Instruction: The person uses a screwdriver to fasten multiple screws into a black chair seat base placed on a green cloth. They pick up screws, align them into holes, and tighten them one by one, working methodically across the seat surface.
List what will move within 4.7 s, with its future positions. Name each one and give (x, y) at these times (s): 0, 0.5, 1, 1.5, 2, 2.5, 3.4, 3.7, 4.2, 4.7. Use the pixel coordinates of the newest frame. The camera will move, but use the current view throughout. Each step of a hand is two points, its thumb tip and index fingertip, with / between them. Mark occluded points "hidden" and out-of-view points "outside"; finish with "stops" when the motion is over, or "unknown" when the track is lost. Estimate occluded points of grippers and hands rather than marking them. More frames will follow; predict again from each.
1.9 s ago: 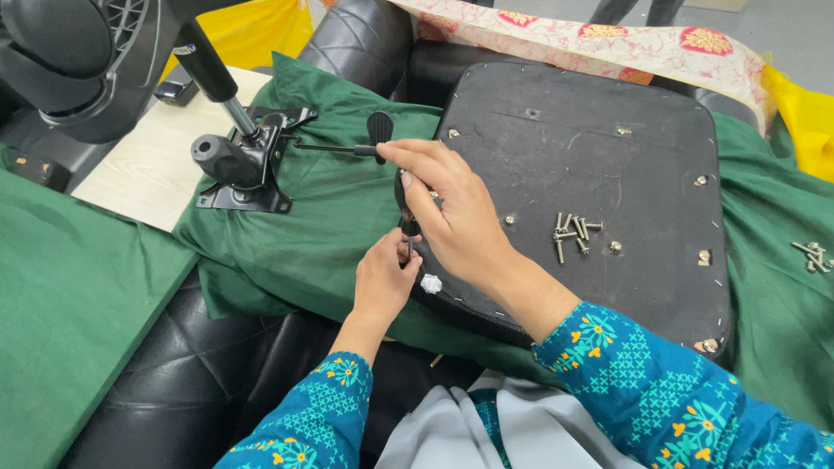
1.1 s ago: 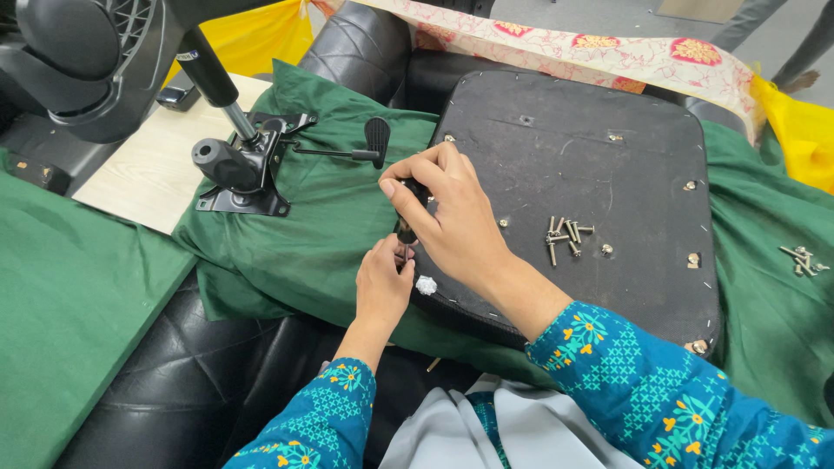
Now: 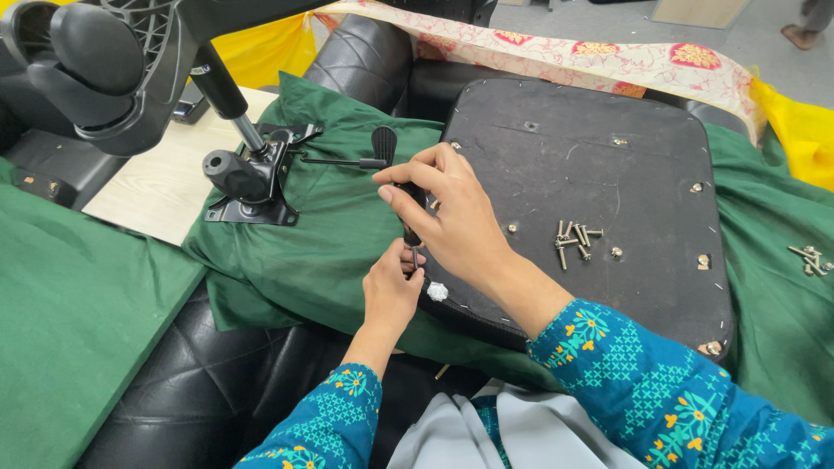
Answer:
black-handled screwdriver: (412, 229) (413, 225) (424, 229) (543, 194) (613, 226) (591, 226) (556, 193) (566, 194) stops
left hand: (421, 270)/(414, 255) (419, 274)/(421, 259) (417, 271)/(422, 259) (488, 268)/(450, 230) (546, 278)/(512, 229) (532, 262)/(489, 224) (509, 242)/(501, 238) stops
right hand: (388, 198)/(383, 182) (392, 211)/(385, 168) (403, 208)/(415, 174) (563, 205)/(569, 202) (616, 273)/(627, 228) (595, 262)/(609, 235) (565, 196)/(579, 165) (565, 194)/(575, 162) (565, 194)/(573, 164) (561, 194)/(567, 162)

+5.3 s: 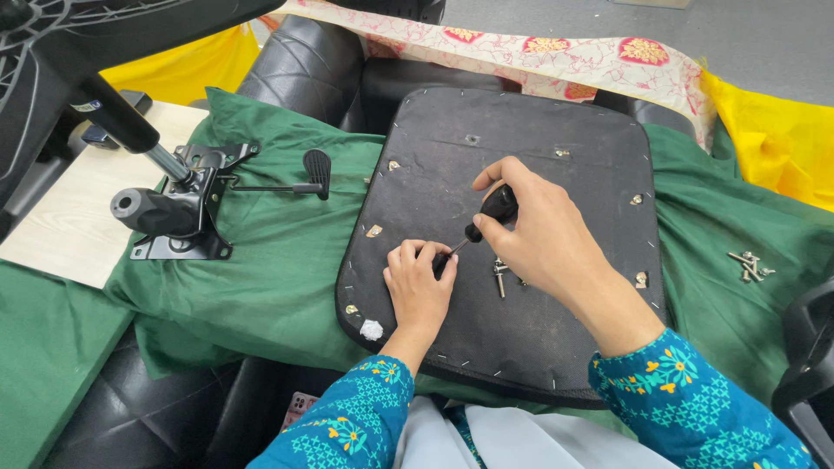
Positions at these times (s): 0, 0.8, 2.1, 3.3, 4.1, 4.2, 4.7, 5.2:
black-handled screwdriver: (482, 223) (484, 224) (486, 223) (463, 220) stops
right hand: (482, 220)/(488, 189) (483, 221)/(491, 190) (483, 215)/(495, 186) (459, 192)/(446, 176) (468, 190)/(464, 163) (480, 182)/(464, 150) (485, 182)/(462, 146) (471, 189)/(462, 147)

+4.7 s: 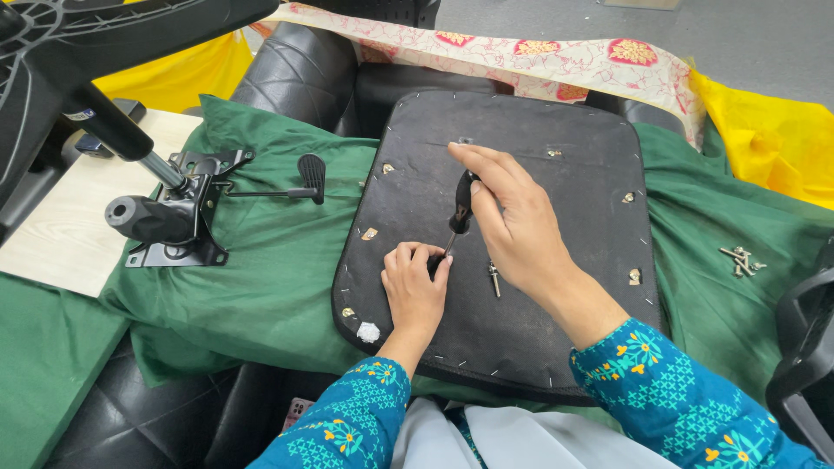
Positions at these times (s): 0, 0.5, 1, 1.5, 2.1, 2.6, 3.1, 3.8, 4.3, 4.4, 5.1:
right hand: (474, 184)/(450, 149) (461, 191)/(451, 150) (461, 194)/(450, 146) (465, 188)/(444, 151) (463, 185)/(444, 151) (465, 184)/(446, 154) (466, 186)/(443, 158) (466, 188)/(452, 161) stops

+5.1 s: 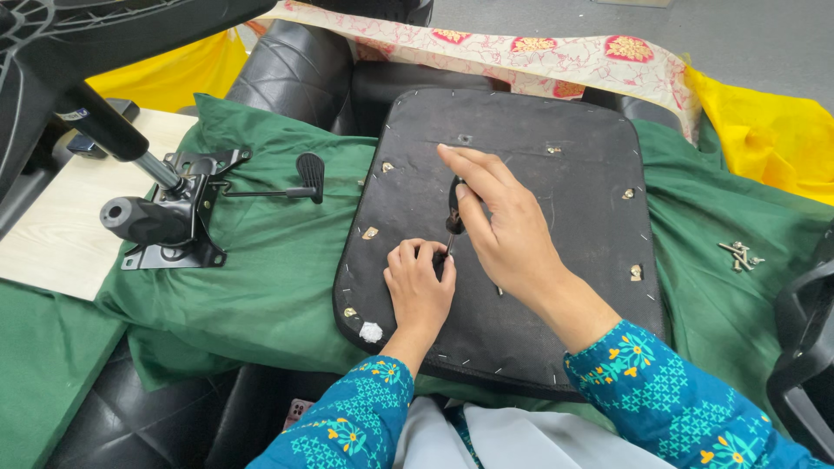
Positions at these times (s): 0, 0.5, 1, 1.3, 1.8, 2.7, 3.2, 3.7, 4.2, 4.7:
black-handled screwdriver: (455, 219) (460, 215) (463, 215) (467, 219) (471, 212) (464, 211) (474, 211) (474, 214) (474, 220) (476, 222)
right hand: (461, 189)/(441, 151) (456, 198)/(450, 155) (466, 190)/(448, 156) (467, 193)/(451, 165) (478, 186)/(461, 149) (460, 209)/(441, 171) (473, 193)/(460, 160) (477, 187)/(461, 159) (470, 194)/(456, 164) (474, 203)/(459, 170)

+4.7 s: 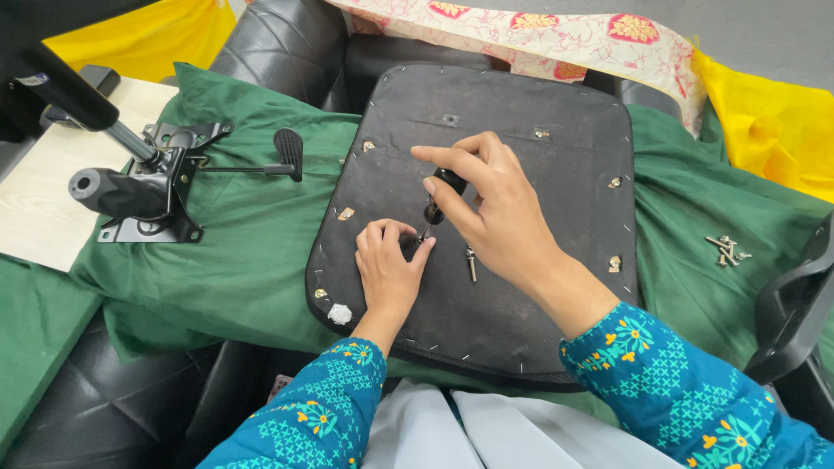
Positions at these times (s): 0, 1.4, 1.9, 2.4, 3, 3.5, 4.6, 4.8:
black-handled screwdriver: (437, 207) (433, 204) (430, 202) (424, 190) (461, 199) (440, 207) (549, 217) (539, 217)
left hand: (431, 242)/(412, 237) (426, 241)/(415, 240) (429, 242)/(414, 240) (427, 238)/(416, 238) (429, 243)/(417, 234) (431, 242)/(416, 244) (431, 245)/(424, 227) (478, 259)/(461, 229)
right hand: (433, 188)/(420, 152) (434, 181)/(420, 142) (409, 204)/(406, 177) (416, 165)/(399, 141) (459, 172)/(467, 168) (415, 192)/(432, 186) (572, 240)/(570, 209) (549, 257)/(557, 221)

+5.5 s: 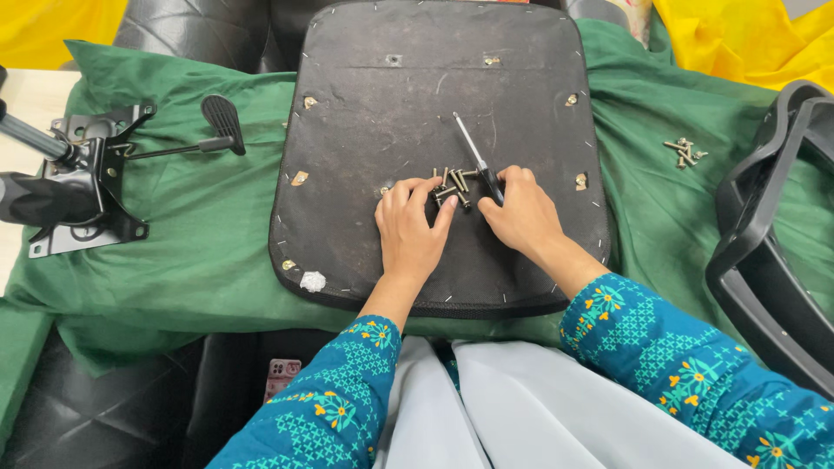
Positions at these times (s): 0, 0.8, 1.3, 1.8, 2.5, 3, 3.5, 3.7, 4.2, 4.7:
black-handled screwdriver: (482, 167) (477, 163) (493, 168) (509, 158) (512, 154) (534, 146) (585, 98) (582, 120) (557, 133) (555, 135)
left hand: (454, 201)/(438, 181) (447, 231)/(428, 196) (445, 242)/(428, 207) (216, 84)/(227, 78) (440, 202)/(406, 162) (461, 221)/(431, 167) (520, 194)/(501, 150) (508, 188)/(504, 159) (505, 189)/(501, 164) (507, 191)/(504, 180)
right hand: (485, 201)/(504, 181) (486, 193)/(501, 176) (489, 183)/(495, 185) (488, 184)/(496, 178) (499, 181)/(506, 181) (513, 166)/(523, 174) (581, 102)/(619, 54) (577, 93)/(620, 63) (542, 113)/(577, 86) (547, 115)/(579, 88)

